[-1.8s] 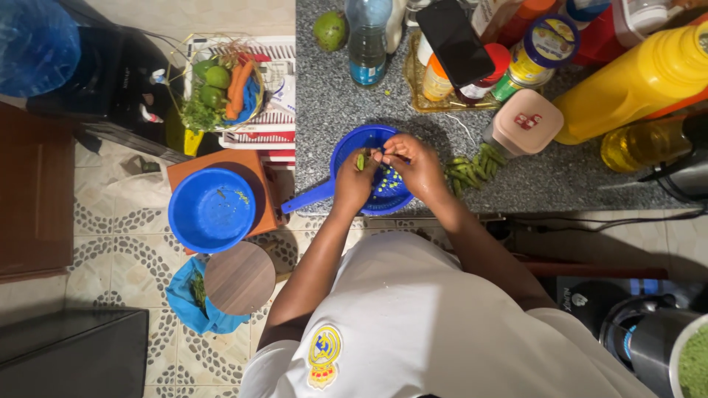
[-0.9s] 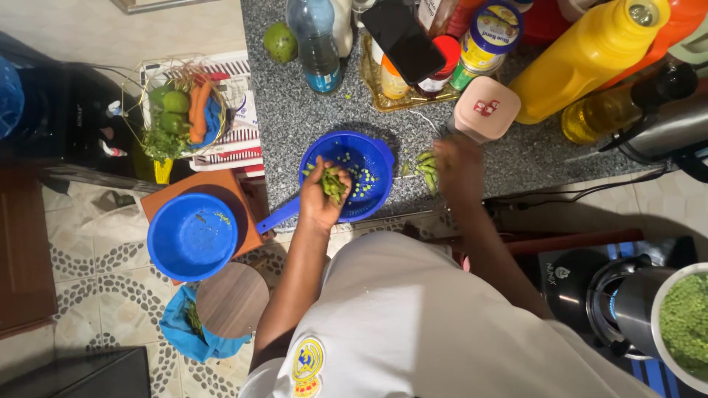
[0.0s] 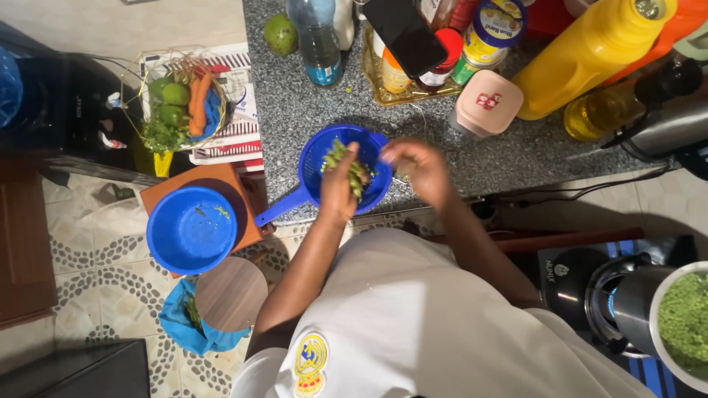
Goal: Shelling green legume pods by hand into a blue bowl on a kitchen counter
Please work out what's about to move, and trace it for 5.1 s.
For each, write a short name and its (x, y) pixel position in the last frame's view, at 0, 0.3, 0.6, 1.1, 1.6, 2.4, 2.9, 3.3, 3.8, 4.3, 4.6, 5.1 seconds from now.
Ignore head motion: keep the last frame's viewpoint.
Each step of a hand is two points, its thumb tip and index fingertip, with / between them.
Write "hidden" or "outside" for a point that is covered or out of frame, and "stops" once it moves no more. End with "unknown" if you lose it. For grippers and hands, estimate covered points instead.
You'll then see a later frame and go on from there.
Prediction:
bunch of green pods: (346, 168) (328, 174) (326, 178) (357, 161) (333, 165) (331, 163) (323, 167) (331, 169) (328, 174) (346, 163) (341, 162) (331, 163)
green legume pod: hidden hidden (433, 153) (385, 161) (345, 164) (349, 154) (356, 150) (345, 168) hidden hidden hidden hidden
green legume pod: hidden hidden hidden hidden hidden hidden hidden hidden (423, 148) (370, 169) (354, 170) (350, 172)
left hand: (355, 148)/(356, 152) (325, 151)/(331, 152) (316, 149)/(330, 165) (383, 160)/(377, 155) (344, 159)/(343, 164) (339, 159)/(336, 158) (339, 158)/(334, 155) (343, 153)/(344, 155) (330, 152)/(335, 162) (367, 158)/(365, 153) (356, 162)/(348, 152) (349, 165)/(341, 157)
right hand: (384, 157)/(386, 151) (430, 157)/(435, 155) (430, 163)/(431, 150) (390, 165)/(388, 154) (350, 165)/(349, 163) (345, 163)/(345, 151) (356, 148)/(349, 145) (342, 171)/(344, 165) (427, 158)/(430, 149) (377, 174)/(371, 164) (352, 177)/(355, 177) (357, 165)/(355, 180)

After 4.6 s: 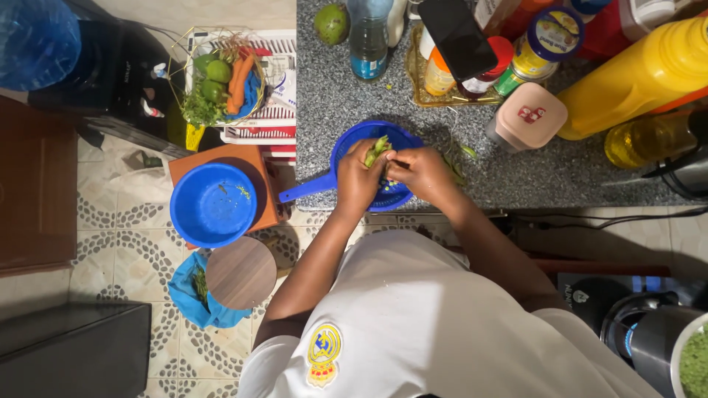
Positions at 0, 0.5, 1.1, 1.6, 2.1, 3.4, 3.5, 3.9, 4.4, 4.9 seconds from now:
bunch of green pods: (377, 150) (366, 151) (364, 152) (357, 150) (353, 162) (367, 158) (365, 156) (370, 156) (370, 160) (394, 156)
green legume pod: (388, 160) (383, 163) (384, 145) (386, 143) hidden hidden hidden hidden hidden hidden
green legume pod: (468, 150) (468, 150) (468, 150) (468, 150) (466, 149) (384, 152) (384, 151) (386, 157) hidden hidden
green legume pod: hidden hidden hidden hidden hidden hidden hidden hidden (448, 158) (433, 151)
left hand: (392, 153)/(385, 142) (383, 155)/(376, 147) (377, 158)/(374, 150) (378, 150)/(368, 140) (361, 139)/(362, 147) (390, 159)/(383, 157) (385, 159)/(381, 156) (387, 149)/(386, 155) (380, 141)/(380, 145) (421, 162)/(410, 150)
right hand: (385, 168)/(387, 168) (390, 157)/(387, 171) (383, 161)/(394, 154) (391, 152)/(386, 154) (466, 145)/(468, 145) (390, 153)/(391, 145) (391, 150)/(392, 143) (386, 159)/(386, 142) (448, 156)/(448, 156) (437, 145)/(436, 134)

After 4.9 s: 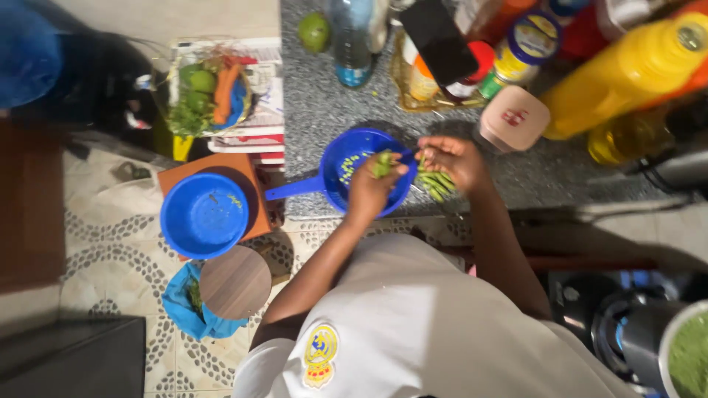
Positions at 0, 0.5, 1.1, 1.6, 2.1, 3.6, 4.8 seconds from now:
bunch of green pods: (382, 165) (361, 169) (352, 169) (354, 166) (356, 159) (368, 167) (358, 164)
green legume pod: (420, 158) (380, 157) (373, 162) (370, 157) (370, 157) hidden hidden
green legume pod: hidden hidden hidden hidden hidden (390, 172) (378, 161)
left hand: (408, 170)/(398, 158) (381, 169)/(373, 164) (371, 163)/(371, 156) (378, 160)/(373, 156) (382, 160)/(377, 151) (392, 167)/(388, 162) (379, 167)/(371, 155)
right hand: (424, 153)/(422, 141) (381, 162)/(381, 151) (379, 158)/(372, 150) (379, 158)/(369, 149) (372, 162)/(378, 151) (392, 183)/(394, 171) (381, 167)/(381, 157)

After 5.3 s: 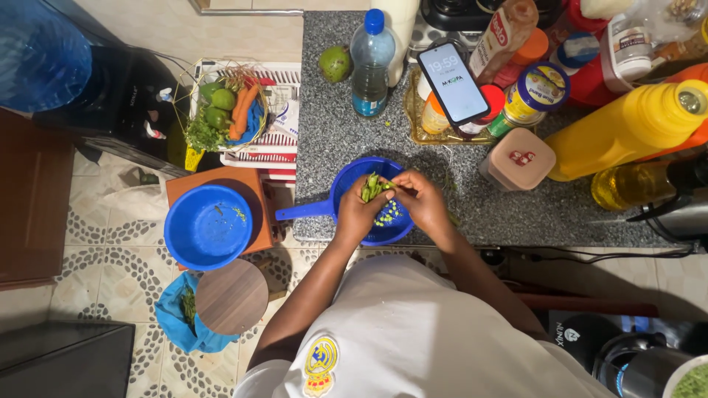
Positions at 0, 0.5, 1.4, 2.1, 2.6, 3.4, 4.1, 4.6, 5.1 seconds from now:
bunch of green pods: (371, 187) (362, 186) (355, 200) (357, 201) (380, 200) (350, 187) (357, 181) (353, 186) (356, 197)
green legume pod: hidden hidden hidden (445, 196) (408, 200) (370, 189) (375, 189) (379, 196) (383, 186)
left hand: (394, 194)/(385, 181) (385, 189)/(377, 183) (365, 182)/(363, 184) (373, 182)/(370, 191) (401, 195)/(401, 186) (374, 182)/(366, 178) (378, 184)/(370, 177) (374, 184)/(367, 181) (376, 203)/(364, 195)
right hand: (391, 191)/(392, 180) (387, 190)/(392, 184) (441, 200)/(438, 186) (451, 200)/(449, 189) (414, 204)/(415, 195) (367, 202)/(376, 190) (374, 193)/(377, 189) (376, 191)/(376, 185) (380, 192)/(384, 180)

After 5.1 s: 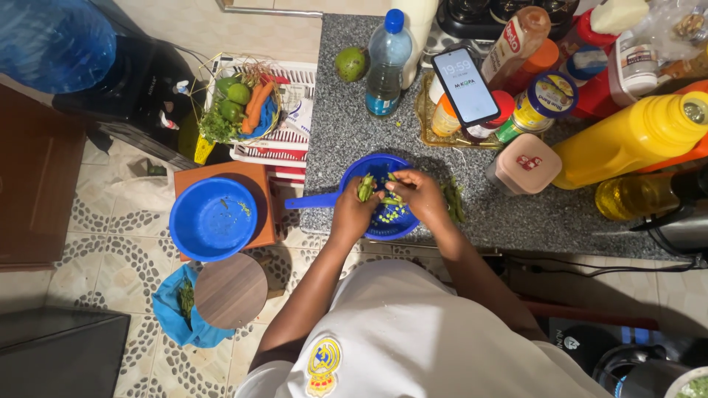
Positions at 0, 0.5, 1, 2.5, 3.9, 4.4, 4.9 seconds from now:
bunch of green pods: (365, 188) (353, 183) (349, 182) (353, 183) (366, 188) stops
green legume pod: hidden hidden hidden (448, 211) (391, 189) (393, 188) (398, 185)
left hand: (384, 195)/(373, 187) (369, 187)/(361, 181) (366, 176)/(357, 179) (365, 171)/(361, 171) (385, 187)/(379, 189) (384, 182)/(379, 184) (385, 182)/(379, 182)
right hand: (388, 185)/(393, 175) (382, 193)/(382, 191) (376, 202)/(381, 198) (441, 223)/(452, 223) (386, 198)/(389, 190) (383, 197)/(387, 182) (395, 185)/(402, 181)

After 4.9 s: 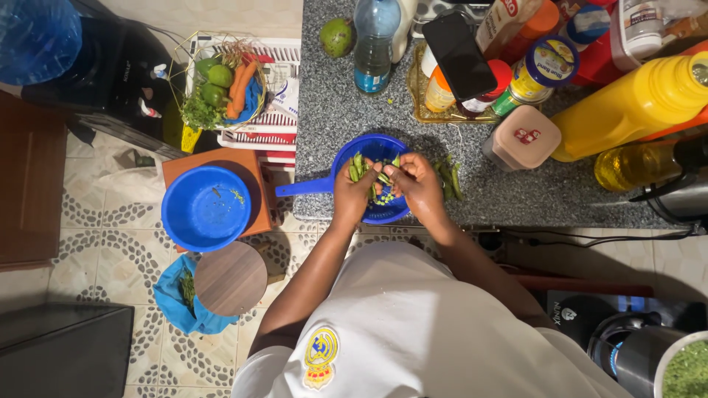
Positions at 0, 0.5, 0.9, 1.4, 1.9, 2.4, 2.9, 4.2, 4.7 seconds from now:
bunch of green pods: (357, 169) (366, 176) (348, 175) (386, 180) (375, 176) (377, 173) (372, 167) (367, 168) (355, 161)
green legume pod: hidden (456, 179) (455, 177) (439, 166) (390, 181) (384, 169) (380, 164) stops
left hand: (379, 165)/(372, 165) (383, 168)/(377, 167) (350, 155)/(355, 157) (401, 169)/(404, 162) (386, 168)/(390, 164) (380, 174)/(384, 160) (379, 169)/(377, 162) (383, 170)/(375, 168) (372, 154)/(368, 156)
right hand: (389, 168)/(396, 163) (380, 181)/(378, 167) (455, 189)/(462, 181) (444, 177)/(444, 168) (393, 180)/(389, 173) (379, 182)/(387, 176) (384, 172)/(385, 169) (381, 164)/(381, 155) (368, 175)/(372, 164)

